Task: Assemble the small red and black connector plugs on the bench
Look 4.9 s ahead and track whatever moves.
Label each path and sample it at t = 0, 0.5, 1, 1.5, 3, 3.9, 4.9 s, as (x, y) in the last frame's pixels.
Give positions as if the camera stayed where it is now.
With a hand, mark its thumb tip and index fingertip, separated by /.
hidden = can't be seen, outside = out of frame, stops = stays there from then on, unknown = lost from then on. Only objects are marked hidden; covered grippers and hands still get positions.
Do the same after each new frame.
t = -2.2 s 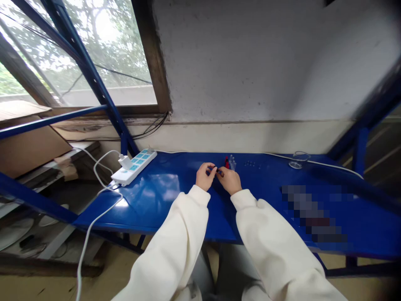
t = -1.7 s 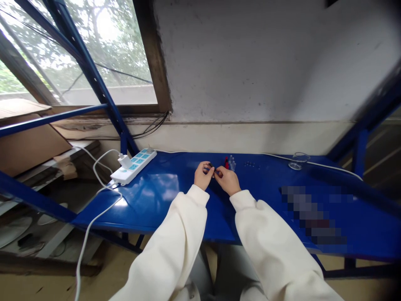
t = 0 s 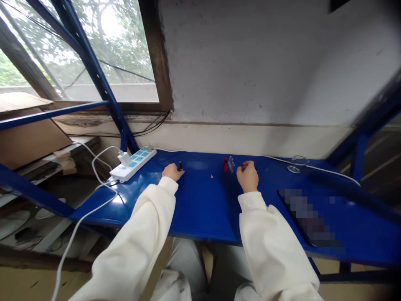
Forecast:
small red connector plug: hidden (226, 168) (225, 169) (221, 168) (221, 168) (225, 169) (192, 158)
left hand: (183, 172)/(178, 170) (225, 175)/(227, 162) (224, 172)/(224, 172) (220, 169)/(220, 169) (218, 168)/(219, 168) (222, 170)/(224, 168) (192, 156)/(192, 155)
right hand: (242, 167)/(243, 164) (233, 174)/(236, 172) (232, 173)/(234, 171) (231, 173)/(231, 173) (229, 175)/(230, 176) (225, 173)/(226, 173) (219, 174)/(218, 174)

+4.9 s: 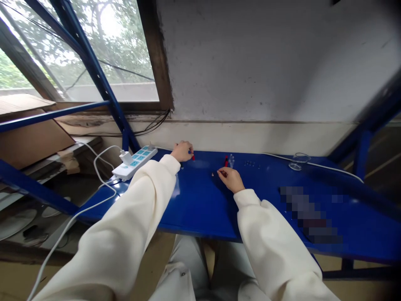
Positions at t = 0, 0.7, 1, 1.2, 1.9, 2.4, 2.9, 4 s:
small red connector plug: (192, 156) (186, 165) stops
small red connector plug: (227, 163) (227, 163) (227, 163) (227, 163) (227, 163) (227, 163) (222, 164) (211, 166)
left hand: (192, 155)/(192, 154) (185, 162)/(185, 161) (185, 162)/(185, 162) (185, 162)/(185, 162) (201, 158)/(204, 155) (222, 170)/(228, 158) (221, 164)/(222, 165) (209, 165)/(208, 166)
right hand: (220, 172)/(218, 172) (220, 172)/(218, 173) (219, 172)/(218, 173) (220, 172)/(218, 173) (230, 173)/(230, 174) (231, 172)/(232, 172) (228, 173)/(229, 168) (226, 166)/(223, 165)

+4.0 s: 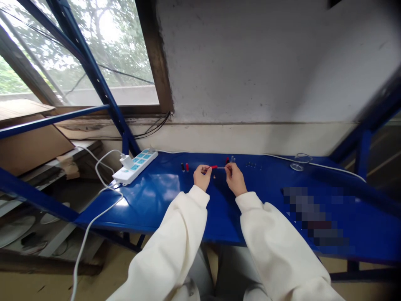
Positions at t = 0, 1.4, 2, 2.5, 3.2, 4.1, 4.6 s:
small red connector plug: (213, 168) (219, 167) (219, 171) (218, 165) (191, 166) (194, 169) (194, 169)
left hand: (211, 168)/(209, 168) (216, 169)/(215, 165) (219, 173)/(220, 171) (217, 162)/(218, 162) (191, 163)/(191, 164) (193, 157)/(193, 156) (219, 171)/(225, 161)
right hand: (227, 168)/(225, 167) (225, 168)/(225, 166) (224, 177)/(223, 164) (222, 178)/(220, 164) (223, 176)/(219, 166) (225, 175)/(219, 171) (231, 174)/(228, 171)

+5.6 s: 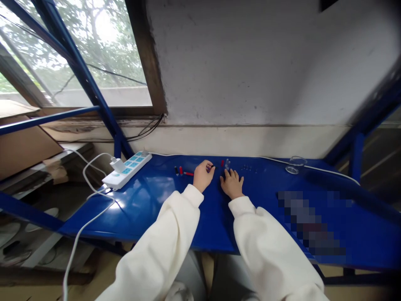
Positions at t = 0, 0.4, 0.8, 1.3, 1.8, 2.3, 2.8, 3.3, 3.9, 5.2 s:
small black connector plug: (210, 168) (203, 174) (203, 175) (202, 173) (200, 173) (202, 173) (207, 173) (213, 174) (204, 168) (197, 171)
left hand: (214, 168)/(213, 167) (208, 173)/(206, 173) (209, 173)/(206, 173) (207, 172)/(204, 172) (204, 171)/(202, 171) (203, 170)/(202, 168) (210, 172)/(208, 169) (211, 176)/(211, 173) (201, 166)/(203, 165) (195, 169)/(198, 166)
right hand: (223, 177)/(226, 170) (222, 175)/(226, 169) (222, 175)/(226, 169) (222, 171)/(220, 169) (223, 170)/(222, 170) (220, 171)/(219, 171) (221, 171)/(218, 168) (217, 181)/(215, 168) stops

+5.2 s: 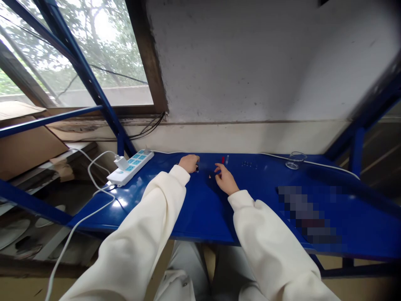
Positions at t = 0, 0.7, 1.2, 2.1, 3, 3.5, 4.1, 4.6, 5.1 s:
small red connector plug: (223, 161) (223, 161) (223, 161) (216, 170) (212, 167) (217, 168) (216, 169) (214, 169) (207, 169)
left hand: (196, 166)/(199, 163) (216, 174)/(217, 177) (215, 174)/(216, 178) (215, 174)/(217, 168) (209, 168)/(208, 166) (214, 172)/(215, 165) (214, 171)/(215, 168) (213, 172)/(212, 166) (192, 163)/(192, 163)
right hand: (218, 176)/(215, 165) (227, 169)/(230, 164) (221, 163)/(223, 163) (220, 172)/(219, 172) (219, 171)/(217, 168) (220, 170)/(218, 167) (220, 171)/(218, 163) (215, 173)/(214, 170) (205, 173)/(206, 172)

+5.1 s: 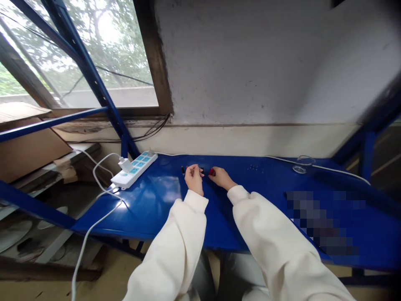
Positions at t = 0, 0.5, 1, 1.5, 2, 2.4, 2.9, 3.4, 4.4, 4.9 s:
small red connector plug: (212, 172) (208, 171) (209, 171) (209, 171) (209, 171) (209, 171) (210, 172) (211, 174) (219, 173) (223, 173)
left hand: (198, 166)/(197, 166) (196, 165)/(196, 167) (219, 176)/(216, 184) (219, 178)/(216, 185) (218, 178)/(216, 185) (213, 174)/(210, 166) (212, 175)/(210, 165) (210, 175)/(210, 171) (216, 175)/(217, 173) (219, 175)/(220, 173)
right hand: (210, 176)/(211, 175) (208, 176)/(209, 175) (224, 177)/(223, 178) (225, 177)/(224, 180) (225, 177)/(224, 179) (224, 176)/(223, 179) (223, 177)/(222, 180) (223, 178)/(221, 180) (228, 170)/(227, 176) (231, 169)/(229, 179)

